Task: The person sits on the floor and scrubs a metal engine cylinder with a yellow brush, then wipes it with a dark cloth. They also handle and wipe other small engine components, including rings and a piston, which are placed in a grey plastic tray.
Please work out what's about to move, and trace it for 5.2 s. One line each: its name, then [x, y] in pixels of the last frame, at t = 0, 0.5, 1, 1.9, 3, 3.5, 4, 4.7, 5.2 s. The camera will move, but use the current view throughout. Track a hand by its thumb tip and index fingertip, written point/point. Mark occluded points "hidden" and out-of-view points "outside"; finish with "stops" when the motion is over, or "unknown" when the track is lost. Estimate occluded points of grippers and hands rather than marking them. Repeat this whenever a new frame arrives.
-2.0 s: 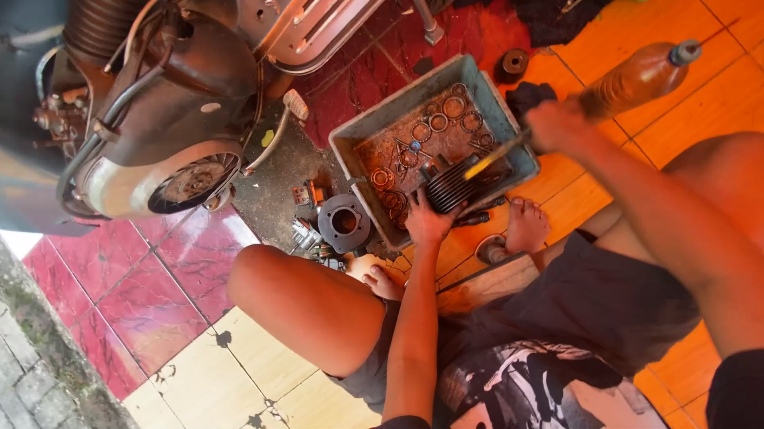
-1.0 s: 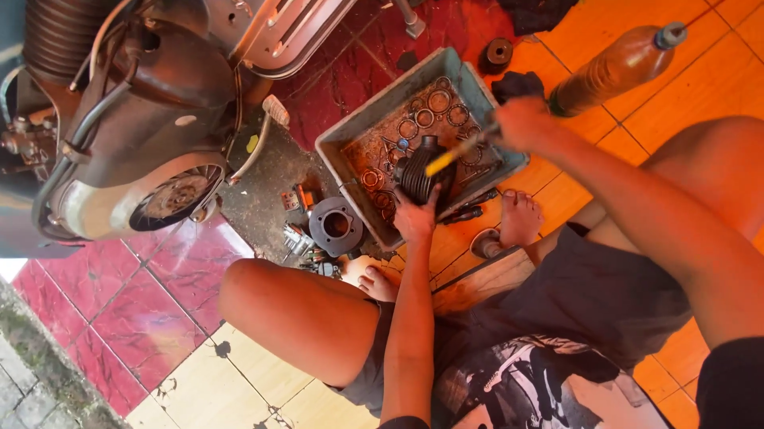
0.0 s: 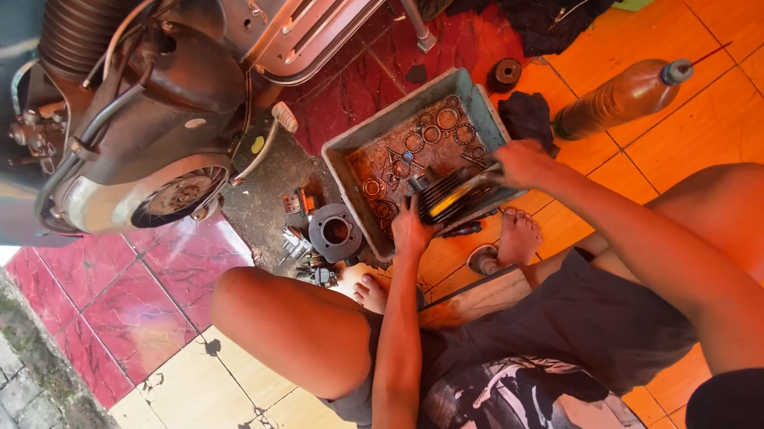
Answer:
yellow-headed wire brush: [469, 187] [465, 176] [479, 156] [464, 164] [424, 174] [454, 152] [481, 137] [469, 183] [495, 163]
left hand: [442, 226]/[418, 193] [452, 215]/[404, 190] stops
right hand: [485, 181]/[495, 168] [486, 165]/[494, 157] [504, 159]/[508, 157] [478, 163]/[494, 165] [449, 167]/[452, 168] [474, 157]/[486, 143] [497, 144]/[507, 128] [491, 181]/[492, 166] [519, 152]/[533, 139]

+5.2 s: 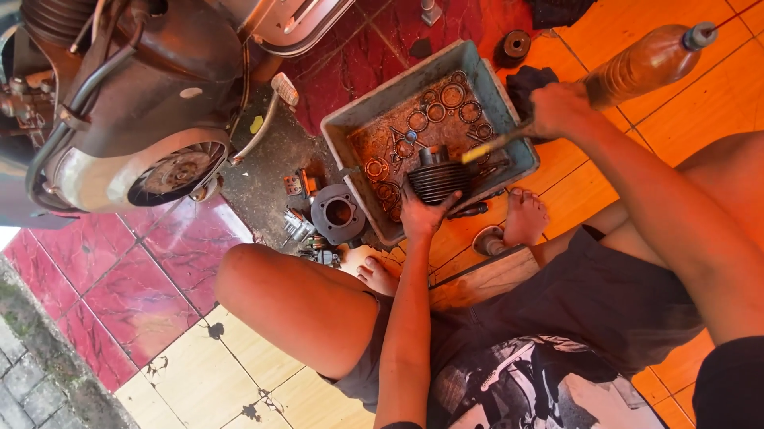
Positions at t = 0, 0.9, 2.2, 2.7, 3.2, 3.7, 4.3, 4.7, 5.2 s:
yellow-headed wire brush: [501, 141] [479, 137] [478, 144] [488, 131] [473, 139] [471, 144] [482, 122] [464, 145] [469, 123]
black finned engine cylinder: [438, 179] [444, 177] [438, 162] [439, 162] [437, 164] stops
left hand: [461, 197]/[407, 178] [463, 198]/[412, 168] [452, 165]/[393, 161] [449, 184]/[409, 152] [432, 196]/[408, 157] [429, 201]/[404, 160] [438, 195]/[408, 158] [456, 184]/[413, 151] [449, 192]/[414, 161]
right hand: [526, 129]/[540, 115] [500, 140]/[513, 123] [492, 142]/[507, 134] [504, 133]/[520, 120] [486, 145]/[505, 123] [480, 144]/[499, 135] [479, 134]/[502, 127] [466, 158]/[477, 145] [461, 130]/[497, 121]

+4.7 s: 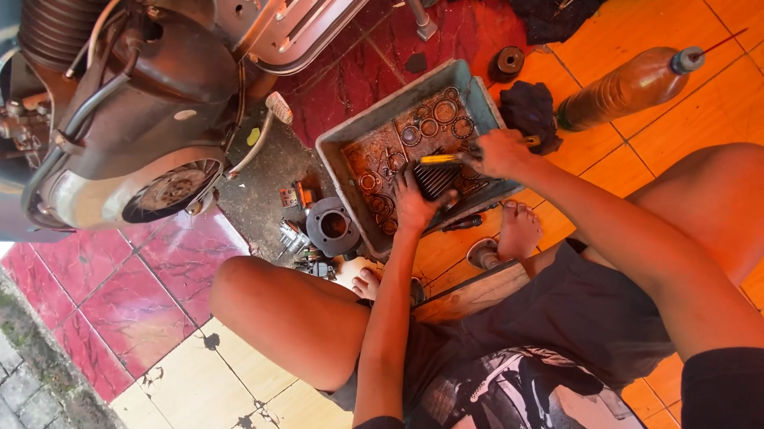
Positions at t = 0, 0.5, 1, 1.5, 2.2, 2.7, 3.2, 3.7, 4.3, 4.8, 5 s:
yellow-headed wire brush: [463, 156] [468, 135] [443, 162] [505, 142] [469, 153] [467, 142] [453, 174] [465, 173] [463, 172] [468, 167] [459, 173]
left hand: [455, 196]/[412, 162] [448, 203]/[414, 172] [444, 204]/[412, 174] [440, 202]/[411, 170] [444, 198]/[405, 172] [443, 198]/[404, 172] stops
right hand: [465, 170]/[476, 156] [460, 142]/[495, 134] [438, 171]/[468, 154] [505, 151]/[539, 135] [494, 161]/[490, 158] [490, 160]/[492, 162] [466, 196]/[469, 198] [475, 187]/[486, 193] [472, 192]/[482, 192] [477, 181]/[487, 181] [474, 201]/[481, 199]

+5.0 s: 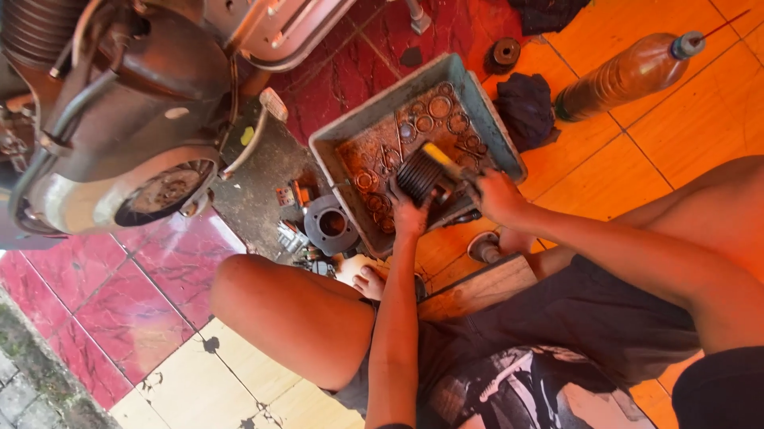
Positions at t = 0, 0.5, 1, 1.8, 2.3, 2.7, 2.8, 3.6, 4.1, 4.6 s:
yellow-headed wire brush: [455, 169] [437, 193] [433, 188] [464, 155] [453, 167] [450, 167] [463, 162] [474, 145] [454, 160] [444, 166]
black finned engine cylinder: [423, 176] [422, 170] [422, 166] [431, 161] [419, 178] [417, 182] [420, 178] [422, 177] [418, 176] [422, 181]
left hand: [437, 191]/[394, 172] [431, 198]/[397, 181] [434, 197]/[395, 180] [428, 191]/[410, 184] [426, 196]/[409, 191] [425, 195]/[407, 184] [427, 196]/[409, 182] [429, 193]/[416, 173] [440, 197]/[413, 161] [441, 194]/[410, 158]
right hand: [471, 196]/[478, 194] [454, 213]/[454, 205] [440, 199]/[443, 192] [480, 153]/[472, 156] [456, 177]/[459, 174] [456, 180]/[459, 171] [470, 174]/[475, 164] [486, 160]/[480, 142] [462, 165]/[462, 159] [458, 186]/[459, 175]

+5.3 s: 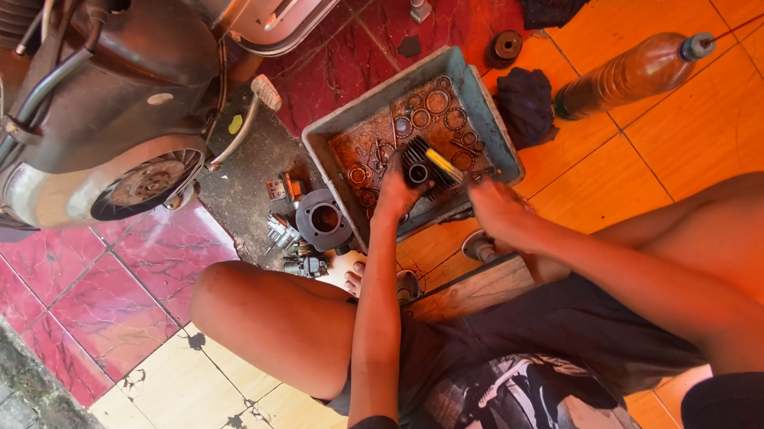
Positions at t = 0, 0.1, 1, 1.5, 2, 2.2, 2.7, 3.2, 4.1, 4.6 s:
yellow-headed wire brush: [458, 176] [448, 165] [469, 142] [457, 167] [465, 179] [474, 174] [451, 195] [447, 205] [469, 172] [458, 170]
black finned engine cylinder: [424, 167] [427, 173] [431, 178] [426, 178] [425, 188] [421, 189] [409, 196] [409, 195] [410, 189] [406, 189]
left hand: [434, 186]/[408, 147] [437, 193]/[410, 152] [438, 204]/[439, 165] [436, 185]/[429, 180] [425, 197]/[420, 194] [418, 203]/[407, 199] [375, 206]/[375, 212] [374, 208]/[381, 217] [376, 202]/[382, 213] [376, 200]/[383, 209]
right hand: [485, 210]/[480, 202] [466, 191]/[467, 183] [476, 153]/[479, 144] [476, 181]/[480, 180] [481, 187]/[474, 171] [483, 190]/[489, 188] [457, 208]/[468, 212] [454, 219]/[466, 225] [482, 194]/[486, 195] [466, 184]/[474, 189]

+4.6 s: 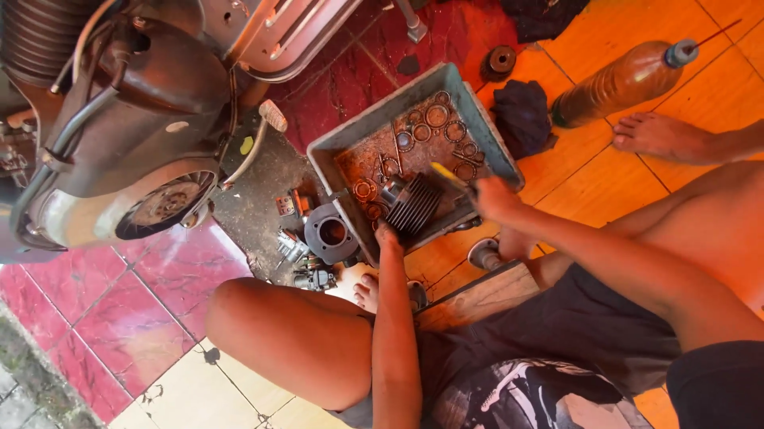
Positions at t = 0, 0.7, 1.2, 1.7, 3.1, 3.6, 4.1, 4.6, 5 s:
yellow-headed wire brush: [460, 184] [474, 179] [454, 191] [453, 202] [453, 186] [441, 200] [452, 191] [453, 158] [452, 180]
black finned engine cylinder: [411, 204] [422, 199] [414, 199] [413, 197] [416, 197] [420, 190] [422, 182] [425, 163] [425, 172]
left hand: [381, 215]/[389, 223] [397, 216]/[395, 215] [394, 229]/[389, 228] [392, 195]/[383, 216] [395, 202]/[392, 211] [399, 204]/[399, 213] [404, 201]/[404, 208] [436, 181]/[412, 161] [435, 193]/[390, 174]
right hand: [468, 197]/[476, 201] [494, 191]/[497, 199] [459, 196]/[469, 200] [465, 218]/[476, 221] [467, 209]/[475, 206] [468, 218]/[474, 219] [464, 211]/[475, 206] [460, 168]/[472, 179] [462, 196]/[468, 184]

